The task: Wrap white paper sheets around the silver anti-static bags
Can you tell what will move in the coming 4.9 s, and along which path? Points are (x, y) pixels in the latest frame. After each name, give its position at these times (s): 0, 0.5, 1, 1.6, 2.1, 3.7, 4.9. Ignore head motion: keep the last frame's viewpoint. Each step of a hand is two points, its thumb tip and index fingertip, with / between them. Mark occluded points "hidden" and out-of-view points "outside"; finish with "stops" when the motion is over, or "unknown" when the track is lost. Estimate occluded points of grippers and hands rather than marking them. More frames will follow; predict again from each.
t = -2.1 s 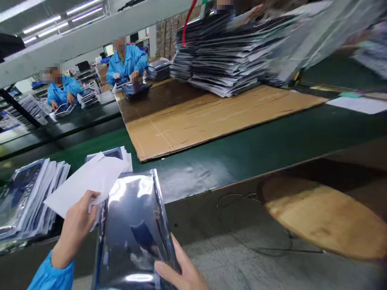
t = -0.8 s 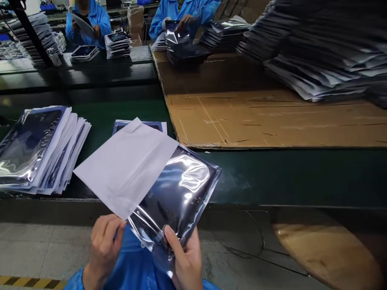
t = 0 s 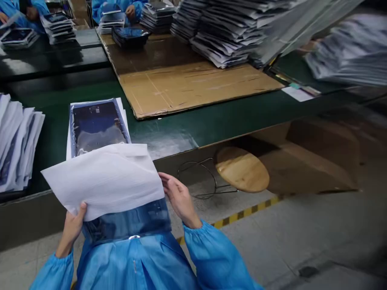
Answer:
silver anti-static bag: (127, 222) (135, 240) (143, 247) hidden hidden hidden hidden
white paper sheet: (106, 180) (122, 202) (127, 215) (142, 227) (130, 211) (148, 90) (154, 94)
silver anti-static bag: (99, 127) (99, 127) (99, 127) (99, 127) (99, 127) (99, 127) (82, 115)
left hand: (82, 202)/(82, 196) (93, 213)/(98, 213) unknown
right hand: (169, 180)/(161, 176) (164, 198)/(161, 202) (164, 217)/(164, 221) (173, 214)/(164, 203) (166, 226)/(154, 214) (157, 100)/(157, 100) (115, 137)/(124, 123)

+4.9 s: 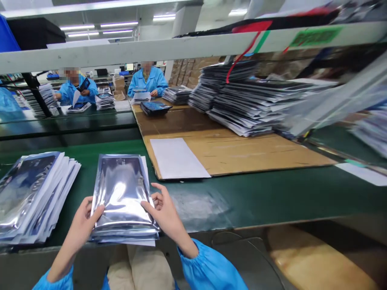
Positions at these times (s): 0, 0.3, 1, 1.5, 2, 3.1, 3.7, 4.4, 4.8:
silver anti-static bag: (122, 192) (143, 188) (176, 253) (168, 243) (162, 228) hidden outside outside hidden
white paper sheet: hidden (98, 175) (116, 189) (124, 186) (120, 194) (111, 219) (135, 274) outside outside
left hand: (104, 204)/(101, 202) (96, 196)/(115, 197) (122, 194)/(121, 195) (109, 224)/(115, 202) (108, 244)/(110, 245) (83, 267)/(88, 253) (101, 289)/outside outside outside
right hand: (143, 201)/(151, 186) (163, 207)/(161, 195) (212, 279)/(196, 250) (188, 261)/(186, 241) (174, 249)/(175, 234) unknown

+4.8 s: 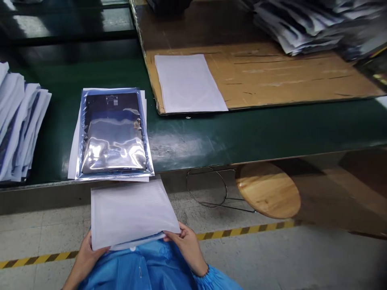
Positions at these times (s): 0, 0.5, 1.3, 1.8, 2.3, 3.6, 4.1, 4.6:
white paper sheet: (132, 213) (132, 212) (241, 55) (189, 76) (187, 81) stops
silver anti-static bag: (114, 133) (114, 133) (114, 133) (114, 133) (105, 139) hidden hidden hidden
white paper sheet: hidden hidden hidden hidden hidden (115, 113) (119, 112) (108, 138)
left hand: (109, 242)/(104, 230) (106, 233)/(109, 227) (68, 157)/(68, 150) (76, 152)/(71, 155) (73, 149)/(71, 152) (119, 141)/(123, 136) (105, 140)/(111, 138) (95, 194)/(97, 168)
right hand: (163, 230)/(163, 223) (180, 208)/(170, 198) (254, 92)/(256, 87) (195, 85)/(193, 84) (161, 132)/(162, 125) unknown

